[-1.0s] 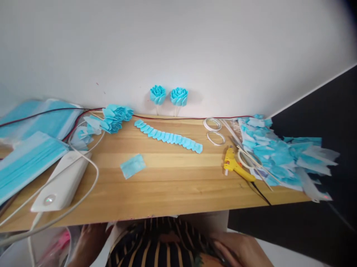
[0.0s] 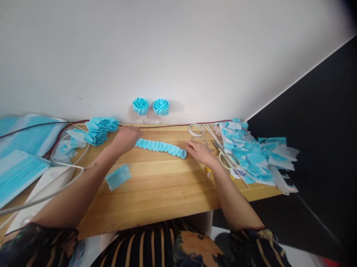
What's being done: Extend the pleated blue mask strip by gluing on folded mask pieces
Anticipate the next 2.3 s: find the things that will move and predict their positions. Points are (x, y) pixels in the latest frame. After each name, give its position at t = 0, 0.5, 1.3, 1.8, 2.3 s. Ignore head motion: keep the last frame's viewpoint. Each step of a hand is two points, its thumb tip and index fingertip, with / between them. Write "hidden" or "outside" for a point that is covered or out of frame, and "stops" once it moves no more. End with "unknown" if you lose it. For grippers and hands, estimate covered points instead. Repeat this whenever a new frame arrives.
right hand: (188, 147)/(184, 144) (184, 148)/(179, 141) (185, 159)/(178, 152) (185, 167)/(180, 154) (204, 158)/(204, 147)

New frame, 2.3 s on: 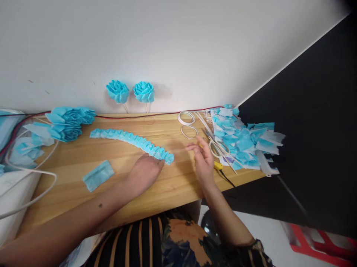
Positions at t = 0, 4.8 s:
right hand: (193, 149)/(193, 137) (159, 178)/(154, 177)

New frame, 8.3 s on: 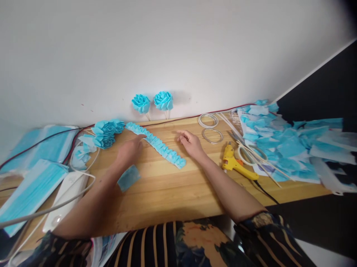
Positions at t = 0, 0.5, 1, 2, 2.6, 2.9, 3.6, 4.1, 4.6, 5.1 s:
left hand: (140, 142)/(143, 136) (145, 145)/(148, 140) (148, 148)/(151, 143) (158, 156)/(161, 151) (164, 160)/(167, 155) (168, 162)/(172, 157) (179, 192)/(177, 197) (163, 170)/(168, 165) (163, 172)/(172, 167) (164, 172)/(172, 169)
right hand: (181, 137)/(176, 132) (181, 137)/(176, 132) (181, 137)/(175, 133) (181, 137)/(175, 133) (181, 137)/(175, 133) (181, 137)/(175, 134) (182, 138)/(175, 135) (178, 145)/(170, 141) (186, 157)/(179, 158) (184, 162)/(176, 164)

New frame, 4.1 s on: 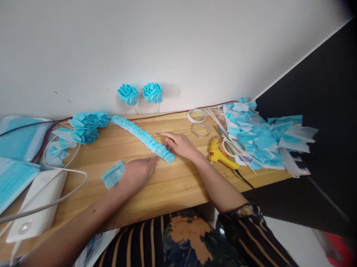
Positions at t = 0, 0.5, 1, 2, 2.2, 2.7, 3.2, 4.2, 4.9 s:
small blue and white mask piece: (113, 174) (113, 174) (113, 174) (113, 174) (113, 174) (113, 174) (126, 164) (150, 143) (145, 146)
left hand: (152, 164)/(157, 159) (152, 166)/(161, 161) (153, 166)/(161, 163) (153, 166)/(162, 163) (155, 164)/(157, 163) (157, 163)/(155, 170) (132, 162)/(136, 164) (142, 138)/(144, 141) (141, 142)/(144, 145)
right hand: (168, 139)/(159, 135) (175, 150)/(168, 151) (174, 155)/(166, 157) (178, 151)/(171, 153) (179, 147)/(173, 145) unknown

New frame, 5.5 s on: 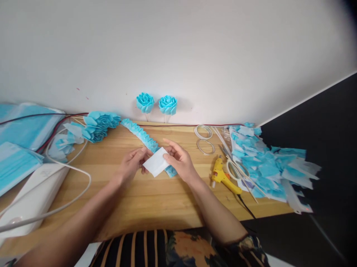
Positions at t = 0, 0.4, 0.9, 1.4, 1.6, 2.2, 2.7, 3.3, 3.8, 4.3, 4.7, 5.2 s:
small blue and white mask piece: (157, 162) (159, 157) (154, 155) (144, 147) (144, 147) (145, 148) (147, 148) (151, 151) (149, 147) (150, 148) (151, 148) (156, 148)
yellow hot glue gun: (222, 177) (222, 177) (222, 177) (222, 175) (216, 188) (196, 168) stops
thin wooden stick: (246, 176) (246, 176) (246, 176) (246, 176) (246, 176) (246, 178) (232, 159) (228, 154) stops
left hand: (148, 148)/(153, 157) (147, 148)/(142, 159) (152, 152)/(152, 151) (143, 147)/(145, 146) (144, 147)/(145, 146) (144, 147)/(148, 147) (147, 148)/(149, 148) (148, 146)/(152, 148) (150, 148)/(149, 146) (151, 149)/(152, 150) (153, 153)/(151, 142) (149, 150)/(145, 133)
right hand: (163, 155)/(162, 140) (166, 151)/(167, 138) (169, 154)/(166, 139) (230, 187)/(227, 176) (226, 193)/(221, 182) (228, 168)/(225, 165) (243, 175)/(243, 175) (157, 150)/(156, 136) (167, 149)/(161, 140) (160, 151)/(160, 152) (160, 151)/(160, 146) (158, 154)/(160, 134)

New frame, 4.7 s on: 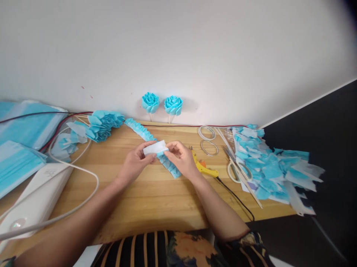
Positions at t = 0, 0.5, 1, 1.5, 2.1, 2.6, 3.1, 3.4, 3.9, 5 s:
small blue and white mask piece: (156, 148) (161, 148) (158, 149) (164, 165) (160, 163) (158, 159) (161, 157) (162, 157) (157, 155) (155, 150)
yellow hot glue gun: (202, 168) (202, 168) (202, 168) (202, 168) (202, 168) (202, 168) (202, 168) (202, 168) (202, 168) (187, 148)
left hand: (158, 154)/(156, 143) (155, 151)/(150, 133) (158, 153)/(159, 156) (164, 164)/(160, 168) (160, 157)/(159, 161) (159, 154)/(158, 158) (161, 156)/(161, 158) (161, 154)/(160, 152) (156, 151)/(155, 155) (152, 144)/(156, 145)
right hand: (165, 152)/(165, 147) (164, 155)/(165, 135) (166, 151)/(165, 136) (163, 158)/(162, 157) (167, 157)/(164, 159) (172, 148)/(163, 141) (162, 156)/(160, 143) (163, 157)/(160, 142) (177, 149)/(173, 136) (191, 147)/(181, 151)

